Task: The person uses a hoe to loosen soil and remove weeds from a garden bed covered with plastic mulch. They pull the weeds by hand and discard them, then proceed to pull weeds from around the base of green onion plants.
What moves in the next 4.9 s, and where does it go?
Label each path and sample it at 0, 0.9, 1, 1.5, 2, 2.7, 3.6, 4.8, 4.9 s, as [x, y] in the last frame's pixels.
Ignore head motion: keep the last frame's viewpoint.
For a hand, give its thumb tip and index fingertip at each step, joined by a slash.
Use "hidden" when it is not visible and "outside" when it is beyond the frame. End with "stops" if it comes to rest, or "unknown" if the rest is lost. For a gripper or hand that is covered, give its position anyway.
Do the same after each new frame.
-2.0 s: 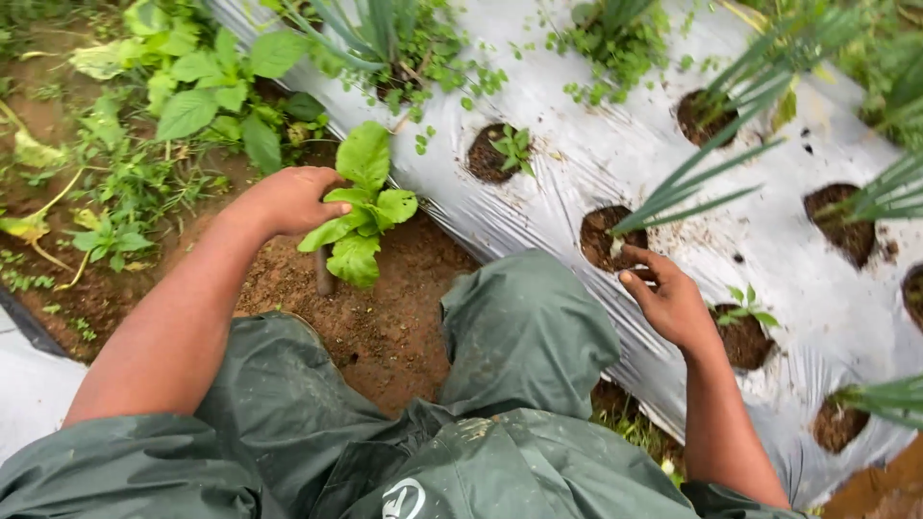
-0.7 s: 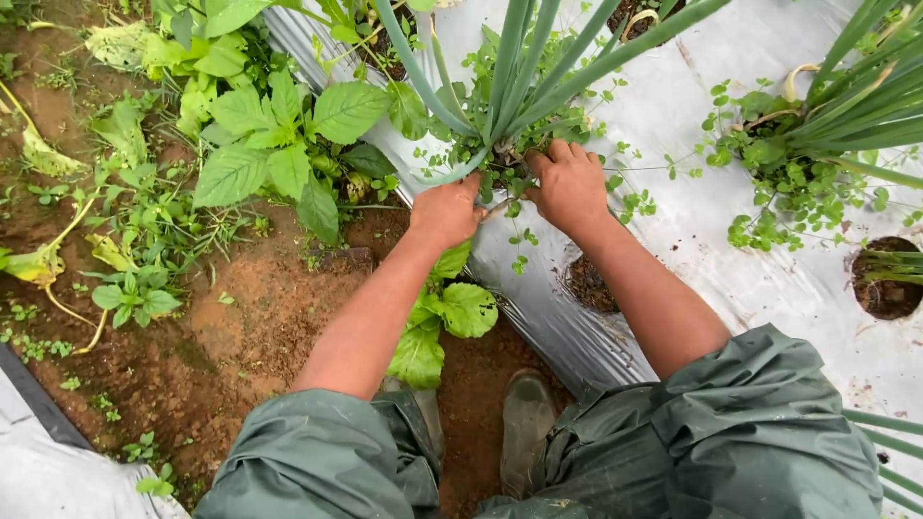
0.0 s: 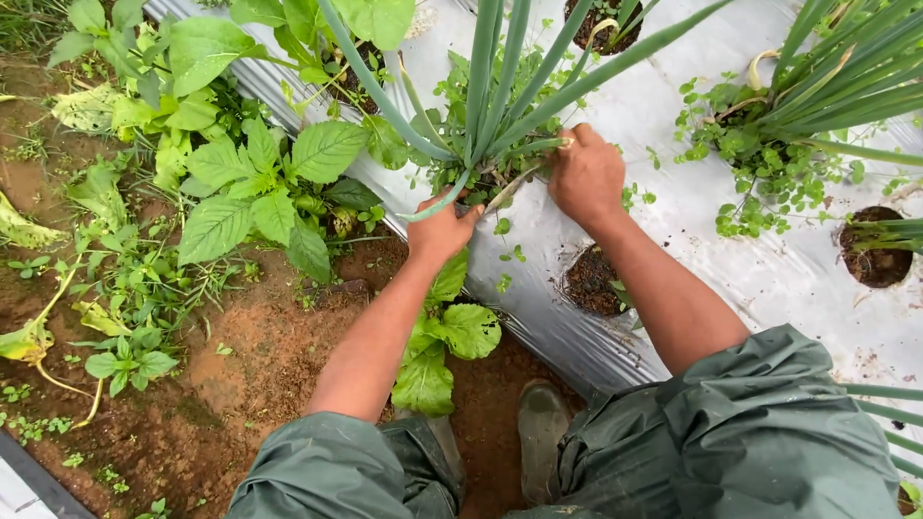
bunch of small-leaved green weeds: [531, 123] [532, 128] [529, 128] [529, 130] [525, 142] [525, 160] [528, 150] [529, 164] [528, 163]
left hand: [479, 212]/[464, 199] [462, 186]/[461, 189] [464, 187]/[465, 194] [470, 188]/[458, 188] [462, 197]/[461, 194] [459, 166]/[454, 166] [440, 172]/[440, 174] [434, 185]/[432, 188] [432, 195]/[429, 197]
right hand: [549, 157]/[559, 157] [513, 180]/[523, 174] [499, 185]/[514, 175] [510, 185]/[519, 182] [470, 187]/[478, 168] [503, 218]/[507, 208] [493, 190]/[489, 177] [500, 234]/[508, 231] [498, 237]/[507, 232]

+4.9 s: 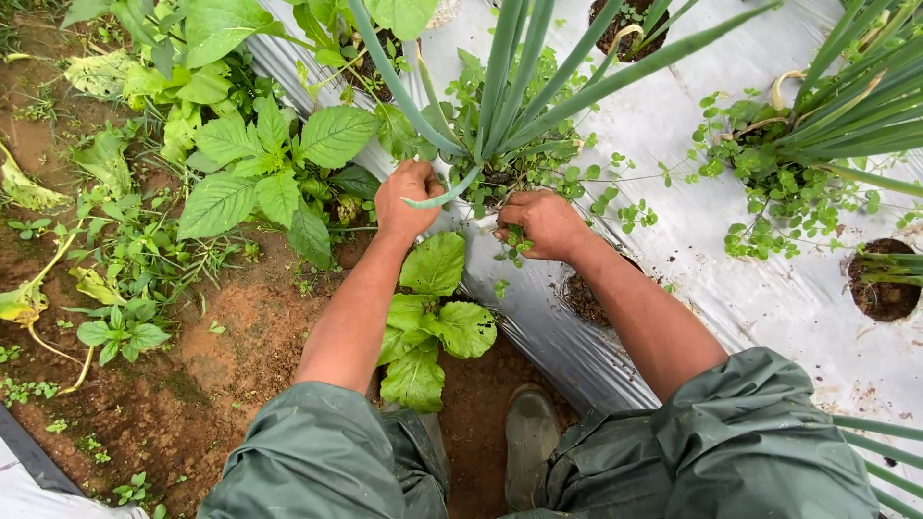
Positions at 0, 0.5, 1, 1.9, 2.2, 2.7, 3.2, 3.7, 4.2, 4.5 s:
bunch of small-leaved green weeds: [537, 161] [540, 167] [537, 168] [553, 164] [558, 158] [559, 159] [560, 168] [563, 136] stops
left hand: [437, 186]/[434, 189] [477, 191]/[465, 195] [475, 210]/[465, 215] [489, 199]/[485, 179] [488, 211]/[493, 195] [488, 203]/[499, 188] [473, 196]/[470, 185] [560, 269]/[563, 231] [527, 242]/[535, 213] [521, 238]/[524, 213]
right hand: [500, 234]/[510, 229] [500, 241]/[509, 238] [500, 214]/[491, 200] [580, 169]/[569, 175] [589, 162]/[578, 166] [583, 165]/[575, 170] [586, 205]/[579, 187] [532, 175]/[520, 173] [523, 158]/[530, 147] [524, 160]/[539, 140]

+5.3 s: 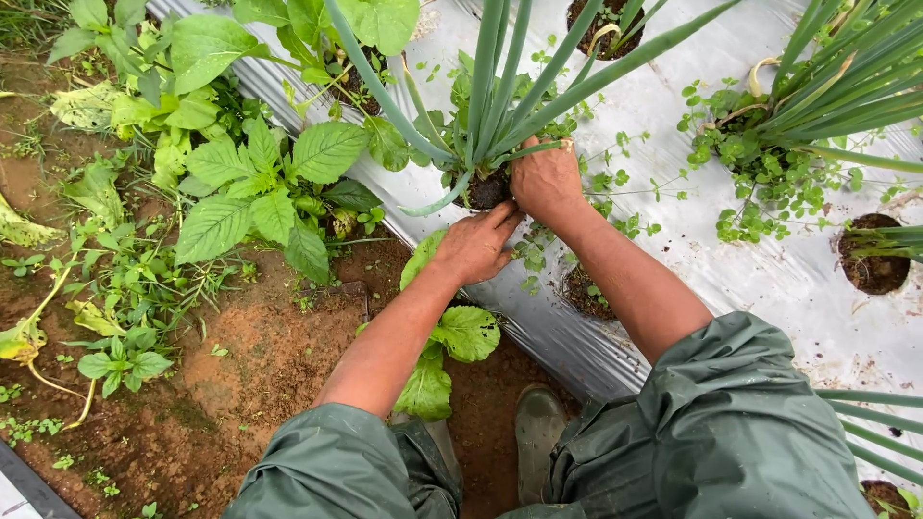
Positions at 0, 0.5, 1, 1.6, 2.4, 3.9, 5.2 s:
bunch of small-leaved green weeds: [551, 141] [559, 138] [553, 133] [546, 140] [549, 149] [520, 131] [530, 137]
left hand: [512, 254]/[521, 215] [508, 260]/[516, 221] [509, 254]/[517, 219] [503, 256]/[517, 219] [470, 220]/[471, 208] [449, 161]/[441, 140] [448, 156]/[450, 144]
right hand: [524, 173]/[529, 176] [529, 191]/[537, 191] [515, 179]/[528, 163] [511, 166]/[513, 167] [530, 164]/[533, 151] [508, 123]/[498, 124] [506, 142]/[510, 144]

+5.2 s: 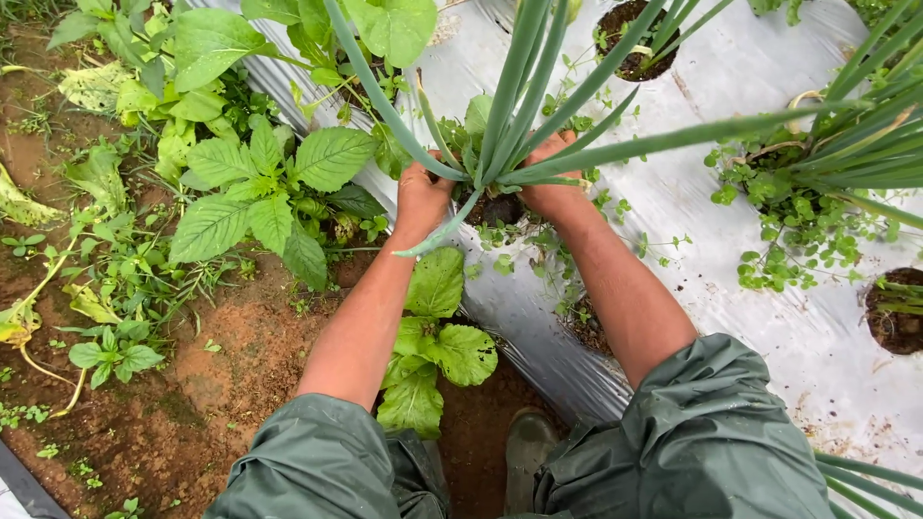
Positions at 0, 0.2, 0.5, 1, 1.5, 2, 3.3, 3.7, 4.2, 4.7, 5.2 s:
bunch of small-leaved green weeds: [545, 159] [551, 160] [584, 157] [572, 164] [578, 172] [579, 180] [568, 188] [573, 185] [574, 184] [576, 158] [629, 139]
left hand: [458, 173]/[460, 160] [452, 176]/[453, 163] [460, 185]/[457, 166] [447, 175]/[448, 168] [466, 183]/[468, 167] [458, 167]/[455, 175] [451, 192]/[445, 176] [470, 189]/[464, 171] [454, 184]/[440, 199] [436, 229]/[435, 231] [546, 284]/[556, 286]
right hand: [519, 162]/[523, 164] [530, 177]/[536, 184] [567, 158]/[569, 159] [538, 174]/[551, 168] [541, 177]/[552, 170] [558, 181]/[560, 175] [529, 184]/[548, 174] [530, 182]/[551, 177] [532, 181]/[551, 177] [546, 158]/[574, 156] [611, 133]/[639, 120]

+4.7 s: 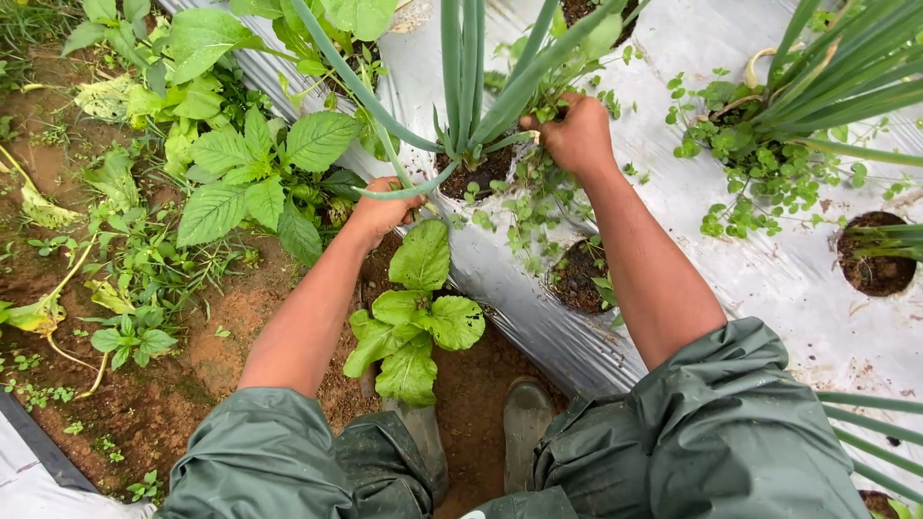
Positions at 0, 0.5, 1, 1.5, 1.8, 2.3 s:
bunch of small-leaved green weeds: [551, 123] [588, 90] [527, 212] [496, 232] [509, 232] [559, 204]
left hand: [425, 200]/[425, 202] [529, 243]/[540, 245] [519, 241]/[535, 239] [505, 246]/[496, 255] [540, 251]/[493, 258] [589, 280]/[557, 233]
right hand: [522, 124]/[550, 121] [568, 84]/[597, 73] [544, 266]/[554, 235] [565, 233]/[587, 230] [486, 270]/[539, 228] [544, 227]/[558, 210]

